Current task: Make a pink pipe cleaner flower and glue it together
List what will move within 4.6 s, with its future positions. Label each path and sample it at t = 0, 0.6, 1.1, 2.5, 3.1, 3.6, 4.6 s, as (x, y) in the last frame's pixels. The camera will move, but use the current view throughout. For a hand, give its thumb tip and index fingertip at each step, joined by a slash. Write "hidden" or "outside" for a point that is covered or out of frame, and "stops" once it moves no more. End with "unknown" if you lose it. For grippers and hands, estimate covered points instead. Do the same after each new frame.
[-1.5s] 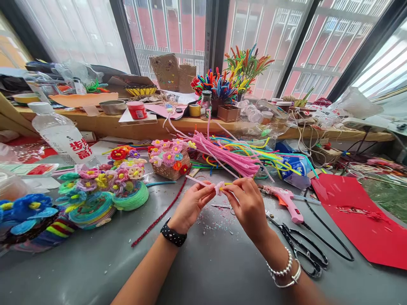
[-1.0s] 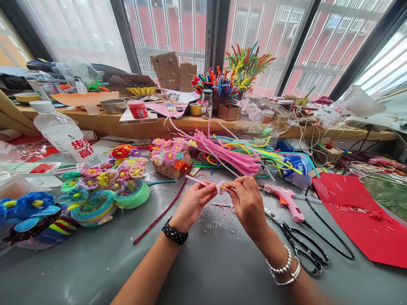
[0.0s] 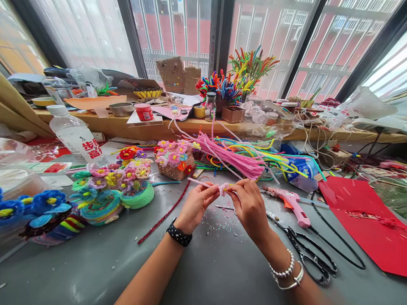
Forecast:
pink pipe cleaner flower with stem: (220, 188) (219, 189) (220, 189) (220, 189) (217, 187) (212, 184) (184, 170)
cream-colored lighter: (198, 174) (198, 174) (198, 174) (198, 174) (198, 174) (204, 175) (224, 178)
left hand: (218, 187)/(214, 187) (218, 187)/(215, 187) (217, 187)/(213, 187) (219, 186)/(221, 186) (221, 186)/(220, 191) (216, 183)/(217, 189) (190, 170)/(190, 173)
right hand: (230, 190)/(228, 190) (230, 191)/(226, 192) (230, 191)/(226, 192) (227, 189)/(225, 192) (212, 173)/(208, 172) (194, 172)/(193, 173) (227, 186)/(226, 186)

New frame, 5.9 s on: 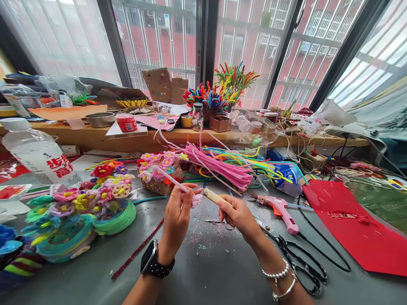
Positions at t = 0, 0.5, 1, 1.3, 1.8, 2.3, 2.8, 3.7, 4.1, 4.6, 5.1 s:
pink pipe cleaner flower with stem: (187, 191) (185, 192) (180, 189) (174, 184) (212, 205) (203, 201) (160, 181) (165, 183) (167, 184) (166, 183) (163, 183)
cream-colored lighter: (215, 197) (216, 197) (221, 190) (213, 197) (228, 199) (230, 188) (196, 199) (189, 203) stops
left hand: (192, 193)/(195, 188) (188, 192)/(192, 191) (185, 189)/(190, 188) (179, 187)/(181, 185) (215, 212)/(214, 218) (208, 205)/(206, 208) (168, 183)/(163, 182) (173, 186)/(170, 183) (175, 187)/(172, 182) (173, 186)/(171, 183) (169, 184)/(168, 183)
right hand: (218, 201)/(211, 203) (219, 200)/(213, 201) (223, 199)/(220, 198) (218, 202)/(209, 202) (215, 204)/(215, 200) (226, 194)/(219, 194) (202, 184)/(189, 208) (193, 187)/(190, 214) (195, 188)/(192, 213) stops

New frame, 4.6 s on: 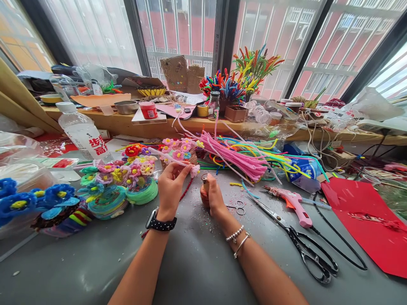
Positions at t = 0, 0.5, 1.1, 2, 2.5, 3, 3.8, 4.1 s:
pink pipe cleaner flower with stem: (184, 165) (182, 165) (185, 166) (187, 167) (188, 167) (187, 167) (193, 169) (199, 172)
cream-colored lighter: (206, 185) (206, 184) (205, 184) (203, 185) (205, 184) (214, 177) (212, 175) (219, 180)
left hand: (191, 168)/(189, 166) (187, 167)/(186, 166) (191, 168)/(189, 167) (191, 168)/(189, 168) (192, 169)/(189, 167) (187, 167)/(186, 171) (195, 170)/(197, 167) (205, 175)/(208, 170)
right hand: (209, 174)/(207, 195) (210, 174)/(208, 194) (209, 175)/(207, 196) (206, 176)/(206, 197) (210, 174)/(206, 196) (220, 175)/(209, 178) (214, 175)/(212, 172) (236, 193)/(229, 198)

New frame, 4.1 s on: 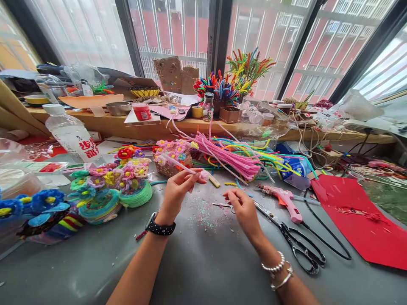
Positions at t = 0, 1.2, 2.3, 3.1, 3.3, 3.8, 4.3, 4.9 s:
pink pipe cleaner flower with stem: (193, 173) (201, 175) (204, 173) (200, 174) (198, 174) (194, 173) (200, 174) (194, 175)
small silver scissors: (226, 206) (237, 190) (223, 210) (214, 222) (214, 222) (217, 214) (214, 221) (217, 216)
left hand: (199, 175)/(202, 170) (205, 179)/(201, 176) (211, 181)/(208, 182) (207, 179)/(203, 179) (206, 178)/(201, 180) (200, 176)/(197, 178) (208, 179)/(205, 180) (202, 176)/(198, 179)
right hand: (229, 192)/(223, 197) (234, 198)/(233, 201) (226, 221)/(216, 230) (210, 238)/(219, 245) (208, 234)/(221, 244) (212, 225)/(222, 240) (211, 234)/(216, 245) (209, 221)/(221, 239)

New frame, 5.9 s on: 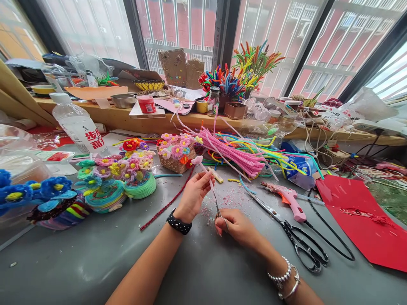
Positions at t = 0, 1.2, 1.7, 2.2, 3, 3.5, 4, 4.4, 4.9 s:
left hand: (212, 174)/(209, 175) (215, 175)/(213, 177) (208, 172)/(206, 174) (213, 174)/(211, 178) (209, 174)/(205, 176) (215, 176)/(211, 179) (213, 175)/(209, 179) (216, 177)/(212, 182) (211, 175)/(212, 177)
right hand: (216, 219)/(220, 237) (220, 224)/(222, 236) (210, 216)/(223, 234) (224, 220)/(212, 237) (214, 213)/(220, 235) (222, 220)/(215, 233) (216, 216)/(221, 236) (222, 221)/(219, 237) (216, 215)/(227, 233)

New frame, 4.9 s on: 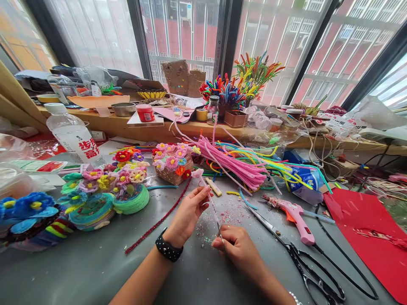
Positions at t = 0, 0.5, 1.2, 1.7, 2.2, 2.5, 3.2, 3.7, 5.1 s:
left hand: (208, 189)/(209, 191) (203, 186)/(203, 185) (212, 191)/(211, 195) (206, 188)/(206, 189) (208, 189)/(207, 191) (206, 188)/(205, 190) (211, 191)/(210, 197) (210, 191)/(209, 195) (209, 190)/(209, 190)
right hand: (212, 238)/(225, 259) (211, 243)/(223, 263) (219, 251)/(218, 265) (212, 245)/(221, 267) (210, 242)/(216, 266) (208, 242)/(217, 265) (213, 244)/(219, 265) (220, 251)/(214, 262) (210, 243)/(221, 261)

